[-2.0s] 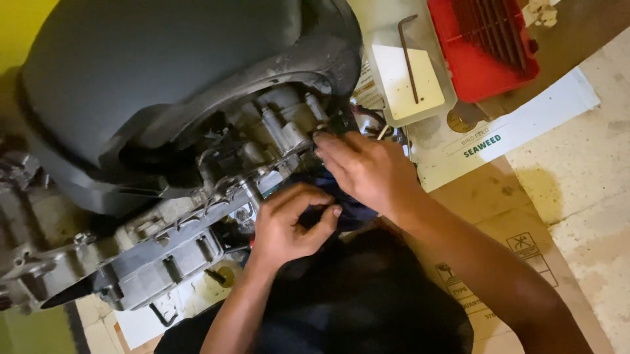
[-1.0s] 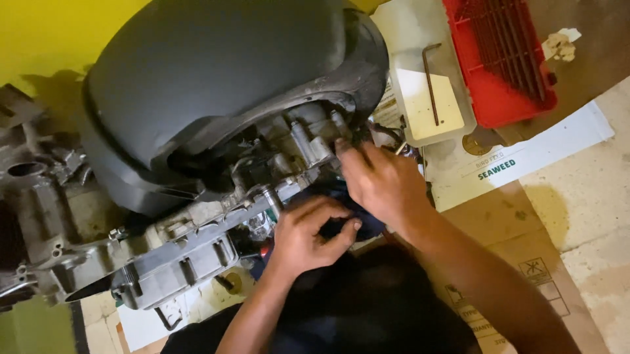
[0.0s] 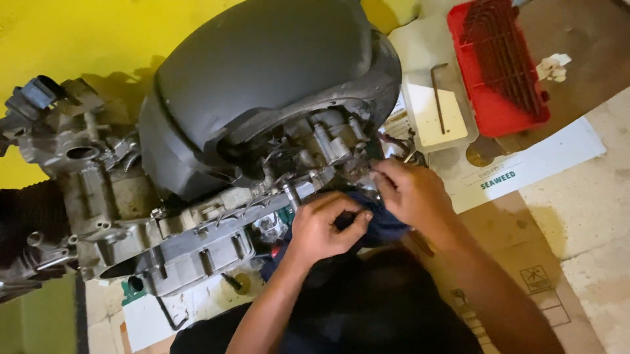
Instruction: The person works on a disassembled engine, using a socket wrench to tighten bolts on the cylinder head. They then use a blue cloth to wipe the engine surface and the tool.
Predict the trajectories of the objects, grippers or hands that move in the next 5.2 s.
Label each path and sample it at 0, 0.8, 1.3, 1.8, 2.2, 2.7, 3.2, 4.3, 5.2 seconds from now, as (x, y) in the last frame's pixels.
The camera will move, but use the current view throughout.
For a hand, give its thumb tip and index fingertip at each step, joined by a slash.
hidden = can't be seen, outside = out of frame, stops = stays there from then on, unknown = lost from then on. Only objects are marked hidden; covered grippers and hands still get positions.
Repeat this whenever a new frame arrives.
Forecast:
dark blue cloth: (378, 220) (379, 212) (376, 222) (374, 218) (375, 218) (366, 237) (310, 238) stops
left hand: (367, 210)/(364, 215) (365, 215)/(358, 222) (363, 213)/(358, 225) (358, 215)/(351, 228) (355, 216)/(346, 230) (363, 213)/(351, 214) (368, 228)/(339, 197) (346, 179)/(347, 182) (355, 182)/(362, 182)
right hand: (378, 175)/(379, 172) (368, 157)/(370, 150) (372, 175)/(377, 172) (365, 159)/(368, 155) (380, 185)/(380, 184) (359, 174)/(363, 168) (345, 167)/(354, 169) (356, 176)/(357, 166) (363, 190)/(365, 180)

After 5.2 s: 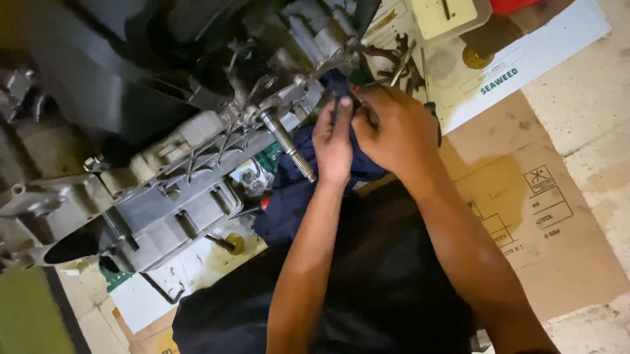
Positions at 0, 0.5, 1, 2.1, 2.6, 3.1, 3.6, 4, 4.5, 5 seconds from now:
dark blue cloth: (303, 183) (302, 188) (303, 190) (300, 189) (299, 191) (298, 192) (296, 189) (298, 189) (289, 195) (324, 190)
slim metal hand tool: hidden (354, 107) (354, 105) (350, 106) (350, 107) (345, 113) (342, 110) (351, 134) hidden hidden
left hand: (346, 102)/(354, 101) (334, 97)/(330, 89) (331, 94)/(334, 88) (335, 93)/(335, 84) (335, 89)/(336, 84) (327, 107)/(331, 99) (328, 104)/(332, 96) (328, 132)/(328, 128) (312, 119)/(303, 118) (314, 134)/(301, 127)
right hand: (360, 106)/(359, 94) (345, 106)/(339, 91) (346, 103)/(341, 89) (344, 104)/(341, 89) (341, 104)/(337, 89) (333, 110)/(325, 97) (332, 108)/(325, 97) (342, 135)/(333, 124) (319, 128)/(315, 115) (314, 127)/(309, 117)

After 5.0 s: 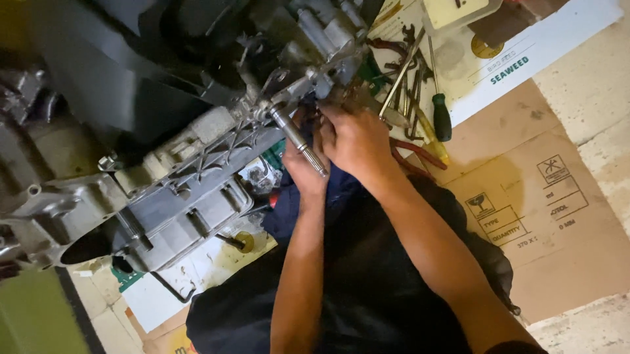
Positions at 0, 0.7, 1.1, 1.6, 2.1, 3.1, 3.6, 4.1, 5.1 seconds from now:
slim metal hand tool: hidden (343, 118) (338, 129) (340, 126) (341, 127) (335, 133) (347, 133) (342, 123) (346, 144)
left hand: (321, 130)/(308, 124) (324, 115)/(306, 100) (324, 117)/(308, 102) (320, 121)/(309, 105) (321, 122)/(312, 108) (318, 117)/(312, 110) (306, 117)/(306, 118) (310, 121)/(313, 117) (317, 135)/(313, 131)
right hand: (322, 123)/(316, 113) (328, 122)/(329, 99) (319, 121)/(316, 106) (318, 122)/(319, 112) (319, 124)/(318, 116) (317, 121)/(314, 115) (324, 124)/(322, 116) (322, 113)/(321, 106) (321, 128)/(318, 117)

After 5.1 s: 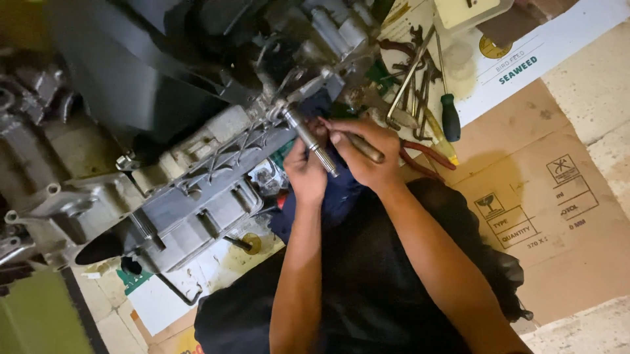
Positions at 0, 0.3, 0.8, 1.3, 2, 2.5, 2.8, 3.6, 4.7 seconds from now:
dark blue cloth: (333, 189) (334, 189) (334, 194) (325, 195) (315, 195) (322, 192) (315, 205) stops
slim metal hand tool: (357, 143) (350, 135) (348, 141) (330, 147) (334, 158) (338, 146) (336, 151) (330, 164) (327, 156)
left hand: (326, 134)/(321, 130) (313, 128)/(314, 121) (308, 121)/(308, 118) (281, 128)/(284, 129) (279, 123)/(292, 133) (279, 129)/(291, 139) (280, 133)/(291, 139) (293, 150)/(296, 148) (299, 144)/(286, 130)
right hand: (332, 127)/(329, 116) (326, 126)/(326, 116) (326, 129)/(326, 120) (303, 143)/(312, 132) (306, 142)/(311, 129) (308, 143)/(311, 132) (295, 149)/(297, 143) (295, 156)/(299, 153) (296, 142)/(300, 141)

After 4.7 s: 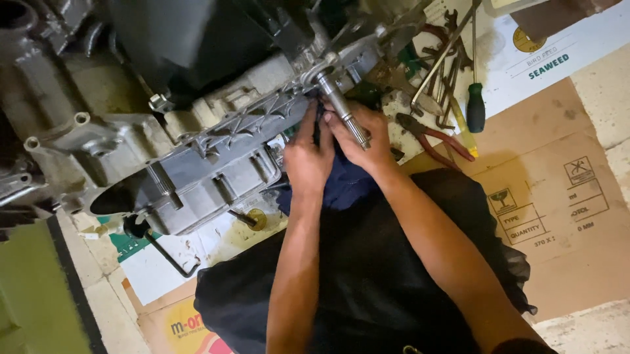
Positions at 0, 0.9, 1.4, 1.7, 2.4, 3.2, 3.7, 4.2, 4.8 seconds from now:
dark blue cloth: (339, 181) (340, 179) (340, 180) (345, 181) (338, 186) (334, 188) (331, 189) stops
slim metal hand tool: (356, 130) (360, 134) (359, 121) (364, 124) (347, 135) (336, 146) (333, 146) (328, 143) (320, 150)
left hand: (328, 115)/(316, 99) (323, 115)/(316, 100) (330, 112)/(317, 107) (332, 114)/(326, 110) (328, 122)/(320, 114) (318, 126)/(307, 116) (316, 120)/(303, 106) (316, 122)/(299, 108) (324, 144)/(304, 137)
right hand: (326, 112)/(330, 111) (321, 114)/(332, 116) (324, 109)/(329, 108) (327, 119)/(341, 119) (319, 125)/(325, 123) (312, 130)/(307, 122) (312, 119)/(310, 108) (308, 125)/(303, 118) (308, 130)/(303, 123)

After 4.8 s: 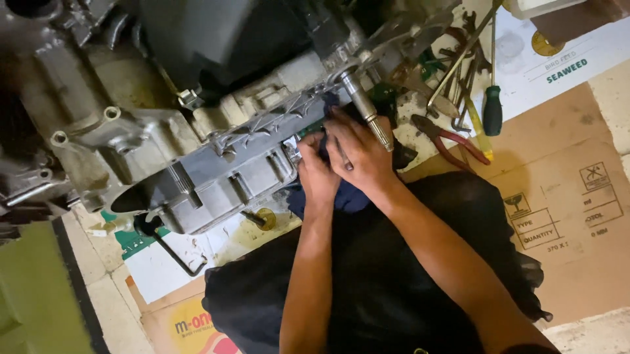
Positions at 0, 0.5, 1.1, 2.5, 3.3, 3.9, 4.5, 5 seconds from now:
dark blue cloth: (345, 195) (350, 195) (362, 187) (372, 170) (370, 166) (367, 168) (358, 177) (357, 176)
slim metal hand tool: (340, 151) (362, 153) (380, 135) (407, 111) (405, 100) (413, 106) (379, 122) (372, 130)
left hand: (338, 145)/(318, 137) (353, 149)/(339, 129) (356, 135)/(334, 116) (358, 102)/(346, 110) (360, 92)/(351, 107) (356, 97)/(349, 109) (349, 106)/(333, 104) (350, 112)/(339, 103)
right hand: (328, 131)/(323, 123) (343, 134)/(339, 130) (353, 119)/(356, 113) (388, 100)/(390, 90) (386, 83)/(374, 89) (389, 93)/(388, 89) (361, 109)/(366, 99) (355, 122)/(361, 107)

